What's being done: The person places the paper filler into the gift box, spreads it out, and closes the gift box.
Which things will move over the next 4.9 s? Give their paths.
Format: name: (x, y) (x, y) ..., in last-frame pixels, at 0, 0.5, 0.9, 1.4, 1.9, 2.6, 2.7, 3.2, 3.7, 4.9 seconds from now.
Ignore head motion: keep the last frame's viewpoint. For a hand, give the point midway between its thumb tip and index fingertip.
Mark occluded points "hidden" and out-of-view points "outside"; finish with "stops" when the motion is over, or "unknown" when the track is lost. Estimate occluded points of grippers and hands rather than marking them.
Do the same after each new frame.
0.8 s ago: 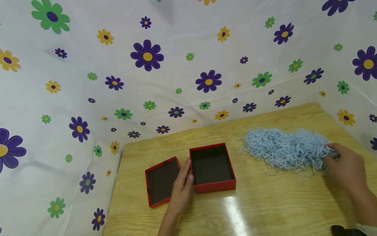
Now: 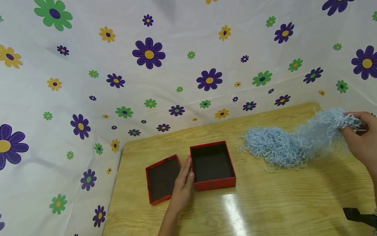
light blue shredded paper filler: (303, 139) (300, 128) (285, 122) (249, 119) (209, 131) (208, 159) (208, 160) (204, 165) (210, 165) (210, 165)
right hand: (340, 119) (325, 101) (298, 90) (250, 92) (211, 109) (207, 144) (207, 148) (203, 158) (210, 150) (273, 137)

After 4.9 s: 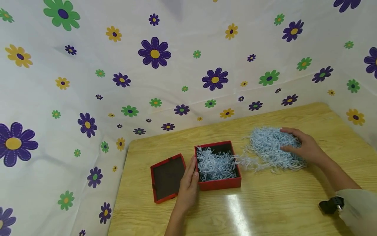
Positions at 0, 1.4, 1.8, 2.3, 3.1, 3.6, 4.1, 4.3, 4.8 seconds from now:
light blue shredded paper filler: (216, 165) (270, 125) (246, 114) (214, 151) (214, 166) (214, 166) (264, 149) (264, 149) (266, 145)
right hand: (279, 138) (273, 98) (244, 99) (215, 134) (215, 155) (251, 136) (261, 136) (263, 138) (266, 129)

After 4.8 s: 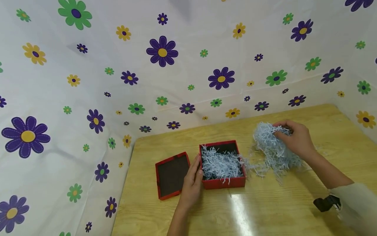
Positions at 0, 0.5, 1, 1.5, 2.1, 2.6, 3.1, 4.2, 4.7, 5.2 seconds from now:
light blue shredded paper filler: (272, 146) (255, 139) (236, 135) (223, 153) (223, 159) (225, 159) (227, 159) (224, 158) (215, 160) (219, 164)
right hand: (272, 129) (257, 117) (239, 111) (224, 131) (226, 142) (251, 144) (248, 157) (231, 141) (213, 160) (217, 154)

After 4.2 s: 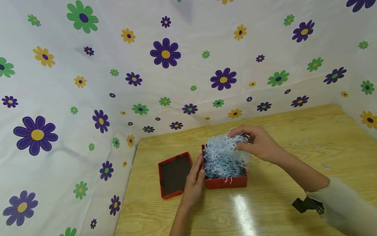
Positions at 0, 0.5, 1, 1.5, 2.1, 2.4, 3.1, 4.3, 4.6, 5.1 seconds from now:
light blue shredded paper filler: (226, 157) (217, 159) (221, 163) (218, 162) (218, 164) (222, 163) (220, 167) (220, 167) (222, 167) (218, 162)
right hand: (232, 140) (215, 159) (219, 153) (214, 163) (211, 161) (216, 146) (209, 156) (213, 155) (213, 150) (211, 166)

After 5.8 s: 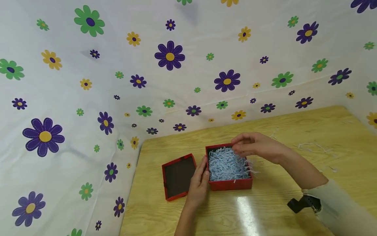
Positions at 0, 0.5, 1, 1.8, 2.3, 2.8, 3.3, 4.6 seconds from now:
left hand: (207, 162) (207, 162) (207, 162) (208, 162) (208, 161) (208, 161) (207, 162) (163, 180)
right hand: (232, 147) (246, 160) (241, 155) (232, 157) (224, 173) (226, 165) (271, 162) (208, 191)

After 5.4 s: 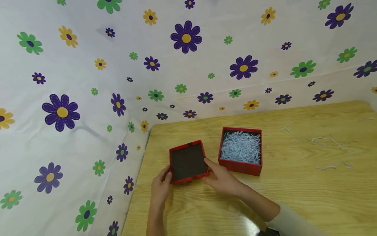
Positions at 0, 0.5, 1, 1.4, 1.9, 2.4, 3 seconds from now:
red gift box lid with ribbon bow: (188, 162) (207, 149) (236, 136) (246, 141) (246, 144) (244, 144) (243, 147)
red gift box base with black interior: (240, 151) (258, 159) stops
left hand: (171, 166) (185, 153) (208, 142) (215, 142) (222, 142) (221, 143) (221, 147)
right hand: (204, 165) (230, 147) (259, 141) (278, 146) (263, 152) (256, 150) (255, 154)

